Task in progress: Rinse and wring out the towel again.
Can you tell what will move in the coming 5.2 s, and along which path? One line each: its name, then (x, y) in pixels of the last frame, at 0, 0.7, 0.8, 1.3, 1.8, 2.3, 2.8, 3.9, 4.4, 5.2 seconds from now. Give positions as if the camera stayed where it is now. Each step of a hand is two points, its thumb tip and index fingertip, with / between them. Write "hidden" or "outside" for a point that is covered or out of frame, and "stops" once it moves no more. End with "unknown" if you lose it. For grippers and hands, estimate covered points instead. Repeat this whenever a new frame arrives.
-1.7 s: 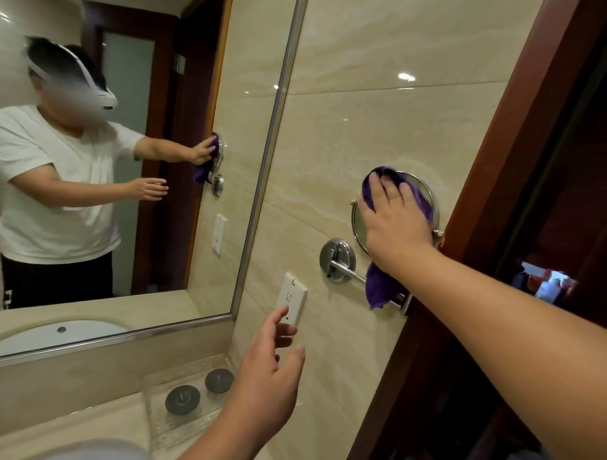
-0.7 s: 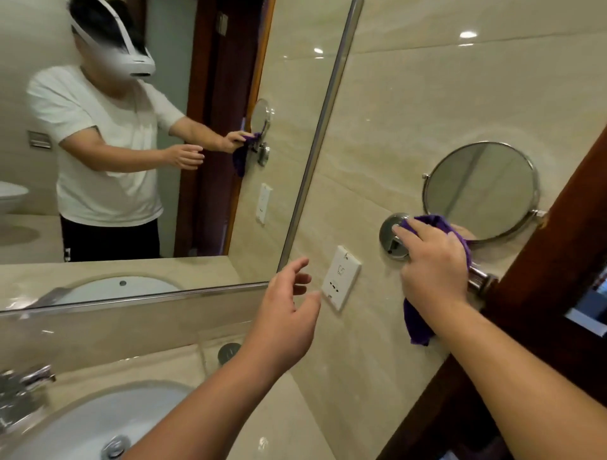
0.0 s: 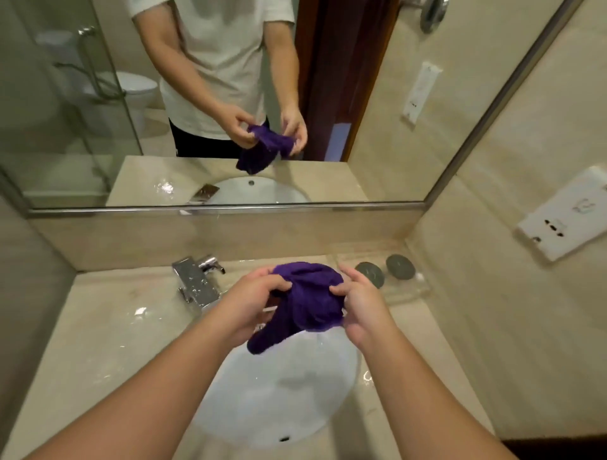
purple towel: (303, 299) (231, 336) (226, 331) (224, 333) (229, 346) (212, 339) (215, 344) (225, 333) (239, 336) (227, 333)
left hand: (288, 291)/(296, 280) (209, 330)/(213, 328) (199, 327)/(204, 324) (204, 320)/(215, 317) (215, 312)/(217, 309) (217, 323)/(223, 321) (220, 305)/(222, 313) (224, 326)/(234, 314) (235, 313)/(247, 315) (226, 312)/(233, 312)
right hand: (332, 296)/(336, 267) (251, 325)/(251, 315) (237, 302)/(240, 303) (229, 266)/(241, 289) (231, 362)/(236, 360) (204, 330)/(199, 333) (209, 320)/(205, 340) (226, 314)/(231, 314) (243, 306)/(246, 320) (234, 312)/(229, 323)

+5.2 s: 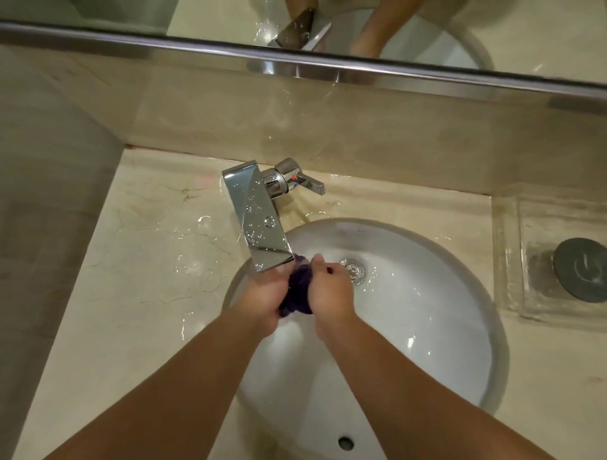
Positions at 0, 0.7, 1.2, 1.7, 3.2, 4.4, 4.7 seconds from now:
purple towel: (299, 286) (270, 309) (285, 296) (276, 304) (397, 288) (484, 345) (535, 353)
left hand: (303, 258)/(312, 264) (284, 256)/(298, 261) (293, 264)/(307, 268) (289, 267)/(298, 273) (385, 293)/(397, 305) outside outside
right hand: (314, 255)/(305, 269) (261, 272)/(251, 271) (291, 259)/(278, 273) (276, 266)/(272, 280) (394, 272)/(383, 305) (458, 354)/(485, 265) (600, 355)/outside

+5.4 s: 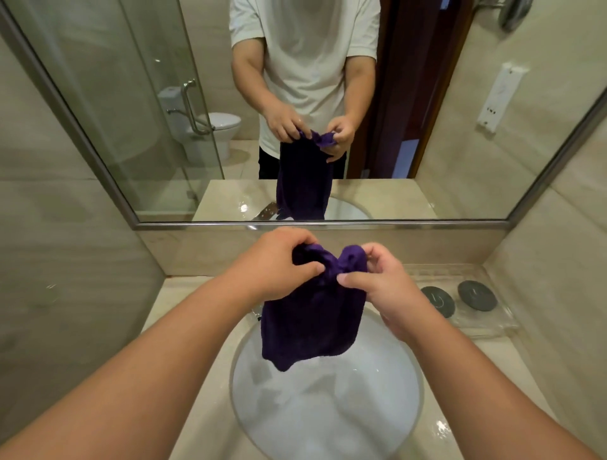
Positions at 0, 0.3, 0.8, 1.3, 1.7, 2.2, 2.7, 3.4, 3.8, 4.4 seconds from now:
purple towel: (311, 308) (318, 297) (331, 306) (330, 286) (340, 314) (332, 290) (348, 308) (345, 329) (362, 308) (356, 333)
left hand: (321, 262)/(320, 255) (299, 245)/(286, 260) (341, 252)/(344, 258) (288, 267)/(287, 272) (321, 354)/(297, 294) (335, 294)/(347, 302) (363, 326)/(363, 326) (353, 352)/(346, 340) (382, 327)/(369, 333) (360, 352)/(356, 351)
right hand: (336, 283)/(346, 265) (351, 254)/(353, 232) (372, 266)/(382, 234) (355, 313)/(362, 303) (334, 300)/(307, 266) (350, 283)/(347, 254) (366, 328)/(348, 270) (357, 354)/(353, 339) (355, 271)/(335, 285) (351, 311)/(352, 315)

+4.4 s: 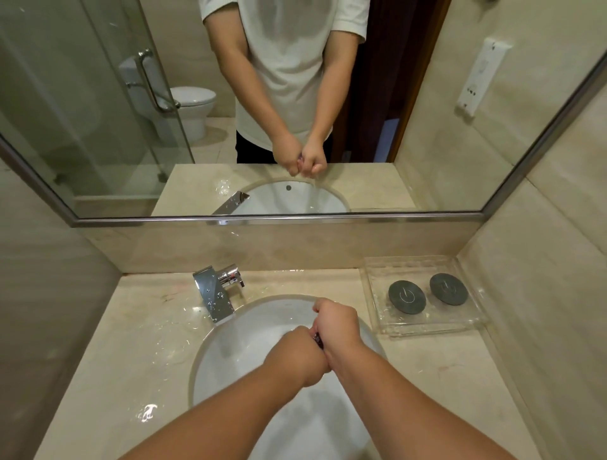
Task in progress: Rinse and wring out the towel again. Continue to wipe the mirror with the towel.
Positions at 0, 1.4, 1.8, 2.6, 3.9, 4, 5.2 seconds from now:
purple towel: (318, 340) (318, 320) (312, 343) (296, 286) (232, 303) (235, 327) (201, 351)
left hand: (321, 359)/(318, 358) (328, 356)/(316, 346) (321, 356)/(307, 346) (296, 288)/(281, 285) (137, 210)/(145, 160) (155, 219)/(161, 234) (109, 239)/(111, 272)
right hand: (313, 315)/(314, 320) (294, 291)/(314, 297) (312, 315)/(310, 318) (303, 276)/(289, 283) (245, 292)/(245, 275) (230, 284)/(230, 267) (246, 325)/(282, 279)

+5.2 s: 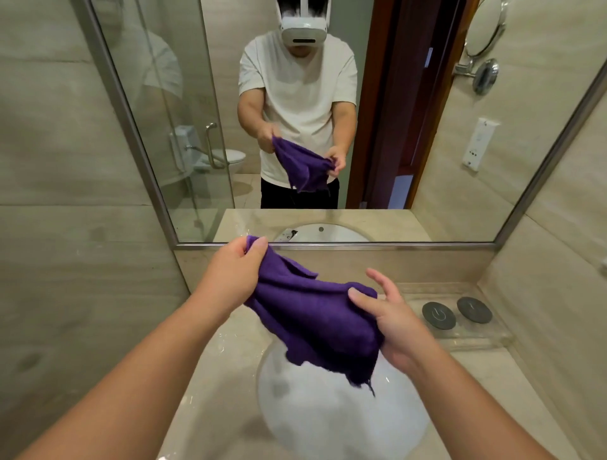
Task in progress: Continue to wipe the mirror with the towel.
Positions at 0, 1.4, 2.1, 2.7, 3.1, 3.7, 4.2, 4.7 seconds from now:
purple towel: (315, 315) (351, 220) (319, 210) (325, 181) (356, 211) (388, 171) (350, 228) (289, 210)
left hand: (265, 237)/(263, 258) (329, 226)/(333, 233) (305, 192)/(304, 206) (315, 158)/(304, 170) (347, 195)/(337, 204) (379, 148)/(371, 161) (338, 216)/(333, 226) (250, 220)/(260, 225)
right hand: (344, 298)/(360, 273) (350, 202)/(356, 212) (332, 200)/(348, 182) (341, 173)/(376, 163) (371, 200)/(407, 199) (428, 150)/(458, 157) (379, 216)/(399, 223) (274, 213)/(266, 191)

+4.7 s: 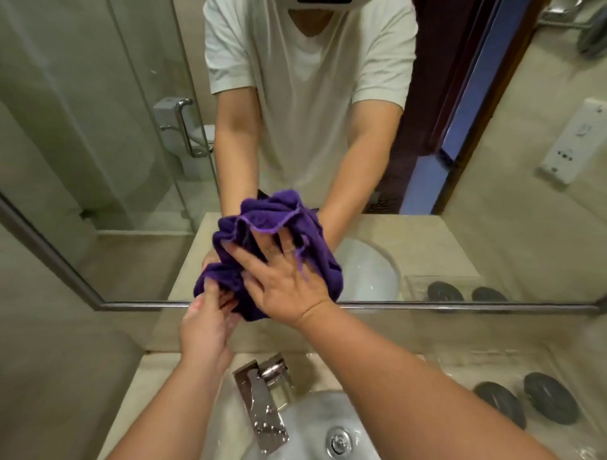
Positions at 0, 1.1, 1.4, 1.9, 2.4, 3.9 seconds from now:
purple towel: (275, 258) (345, 176) (339, 170) (496, 281) outside (354, 304)
left hand: (211, 275)/(229, 279) (286, 200)/(235, 224) (316, 170)/(237, 171) (513, 287)/(454, 264) outside/(538, 110) (330, 318)/(297, 298)
right hand: (250, 266)/(233, 233) (315, 181)/(338, 114) (345, 175)/(369, 115) (527, 272)/(563, 286) outside (374, 308)/(392, 300)

